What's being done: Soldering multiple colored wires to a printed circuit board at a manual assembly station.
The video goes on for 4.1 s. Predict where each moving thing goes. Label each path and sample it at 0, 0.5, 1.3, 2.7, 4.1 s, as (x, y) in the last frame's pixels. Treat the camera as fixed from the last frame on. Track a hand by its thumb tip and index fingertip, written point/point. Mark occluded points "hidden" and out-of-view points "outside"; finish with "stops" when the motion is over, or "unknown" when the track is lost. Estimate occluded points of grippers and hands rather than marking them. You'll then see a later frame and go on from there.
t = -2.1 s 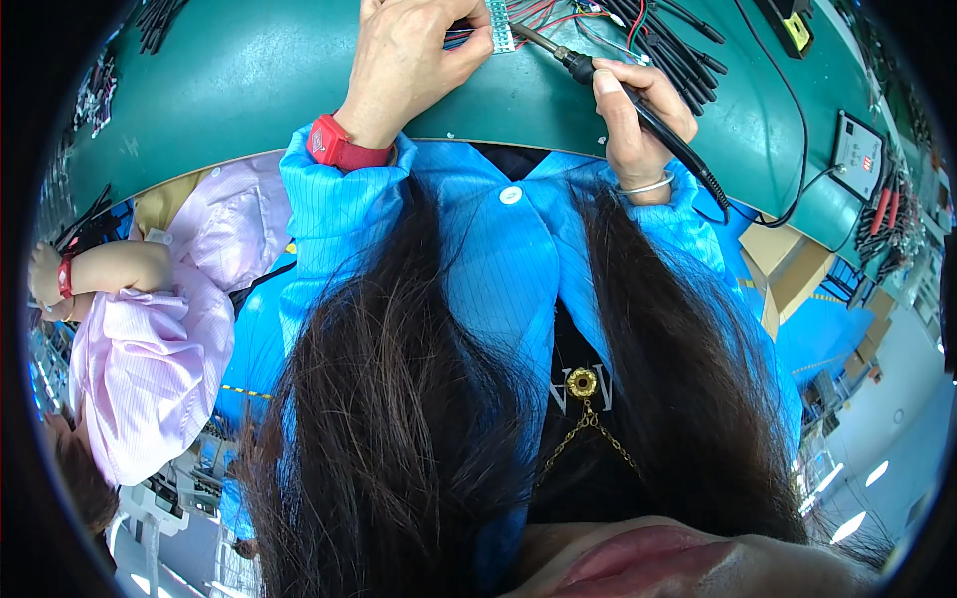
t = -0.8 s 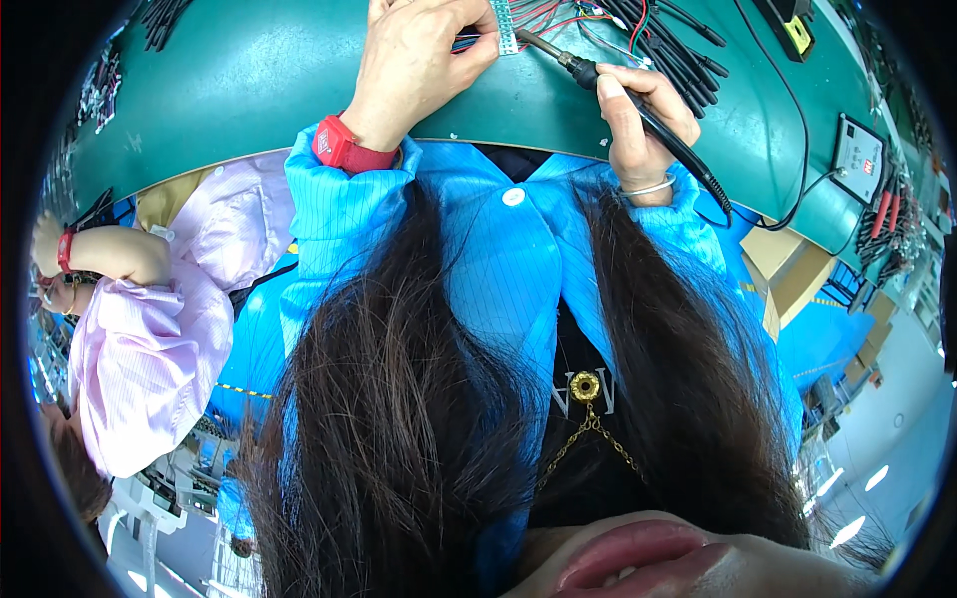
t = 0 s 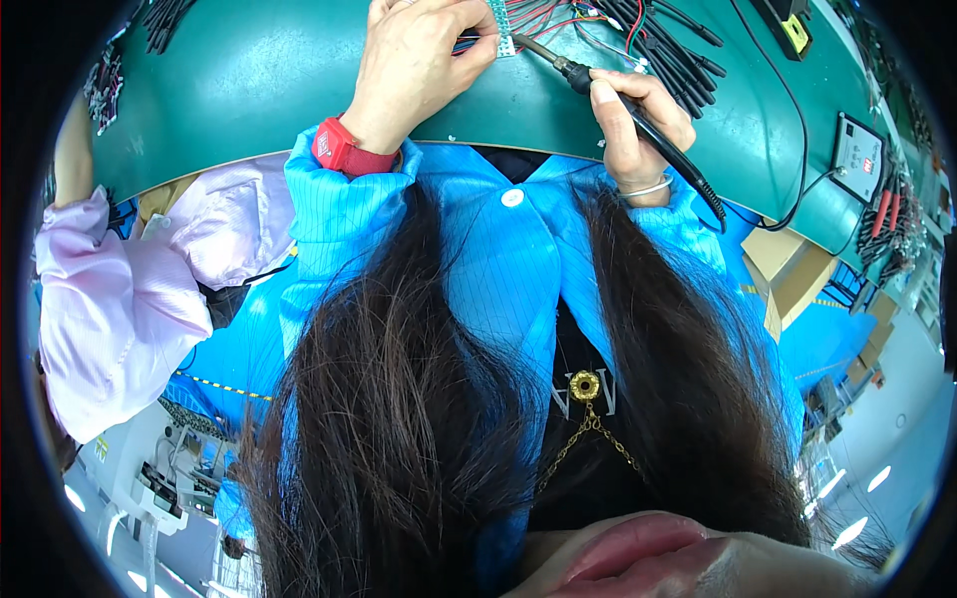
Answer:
black soldering iron: (600, 90) (612, 97) (621, 93) (602, 85) (601, 82)
thin silver solder wire: hidden hidden (493, 63) (467, 34) hidden
left hand: (489, 39)/(483, 35) (497, 48)/(490, 44) (483, 72)/(481, 63) (470, 34)/(465, 34) (470, 30)/(466, 30)
right hand: (597, 91)/(596, 76) (611, 99)/(610, 85) (590, 109)/(600, 91) (591, 86)/(602, 73) (595, 78)/(603, 72)

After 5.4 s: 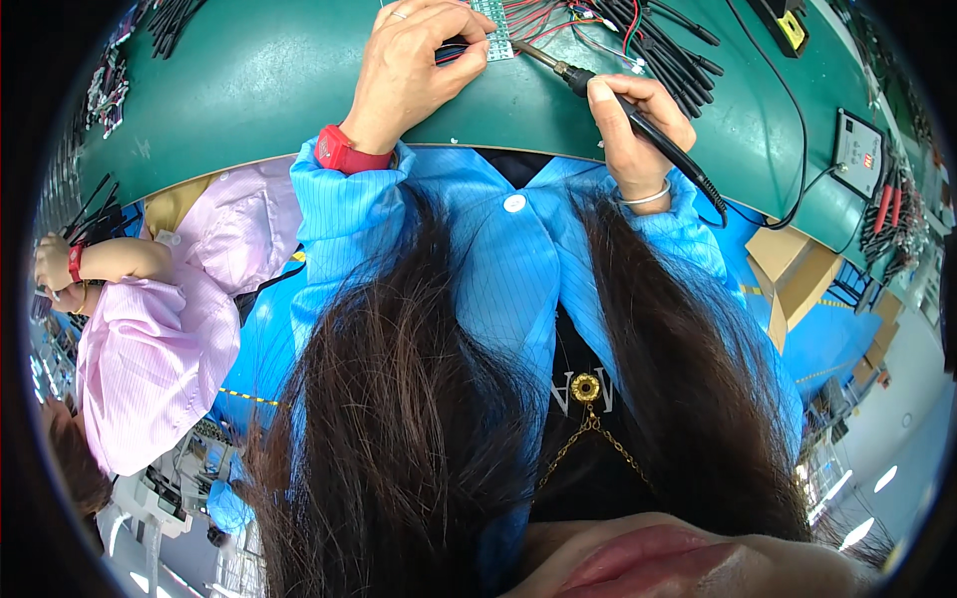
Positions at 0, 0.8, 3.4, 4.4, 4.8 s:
left hand: (482, 48)/(478, 45) (481, 49)/(477, 46) (470, 39)/(463, 34) (469, 37)/(464, 29) (459, 50)/(461, 42)
right hand: (593, 89)/(601, 83) (592, 93)/(601, 87) (587, 91)/(598, 82) (583, 93)/(594, 84) (597, 107)/(612, 103)

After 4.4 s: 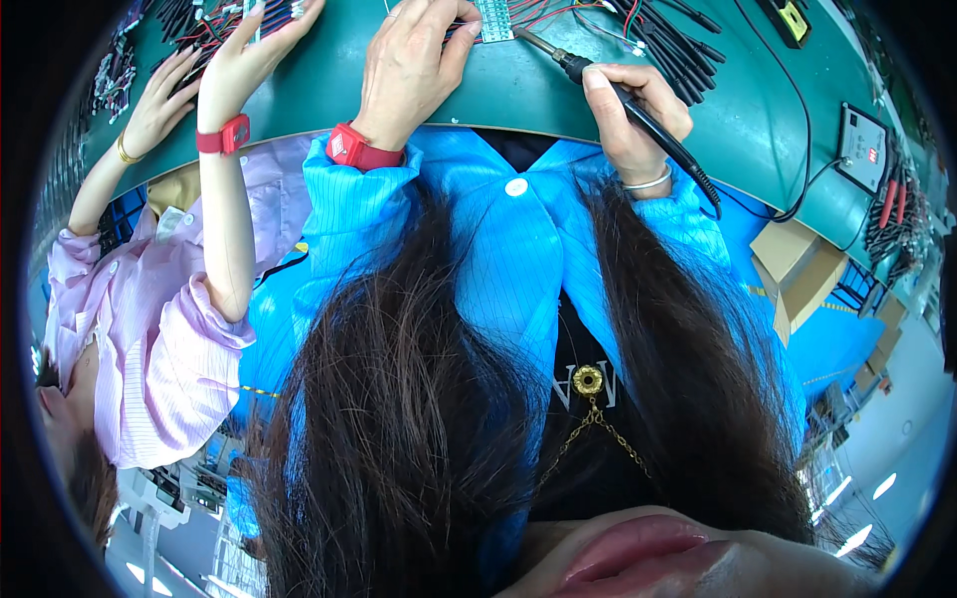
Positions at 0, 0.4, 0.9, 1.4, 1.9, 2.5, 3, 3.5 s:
thin silver solder wire: hidden hidden (521, 68) (558, 116) (455, 48) (471, 35) stops
left hand: (479, 27)/(475, 19) (470, 40)/(472, 33) (487, 73)/(498, 67) (525, 122)/(531, 112) (487, 36)/(478, 36) (474, 37)/(470, 42) stops
right hand: (587, 80)/(598, 72) (600, 94)/(615, 89) (567, 99)/(580, 81) (563, 113)/(573, 95) (601, 93)/(612, 69) (602, 83)/(612, 75) stops

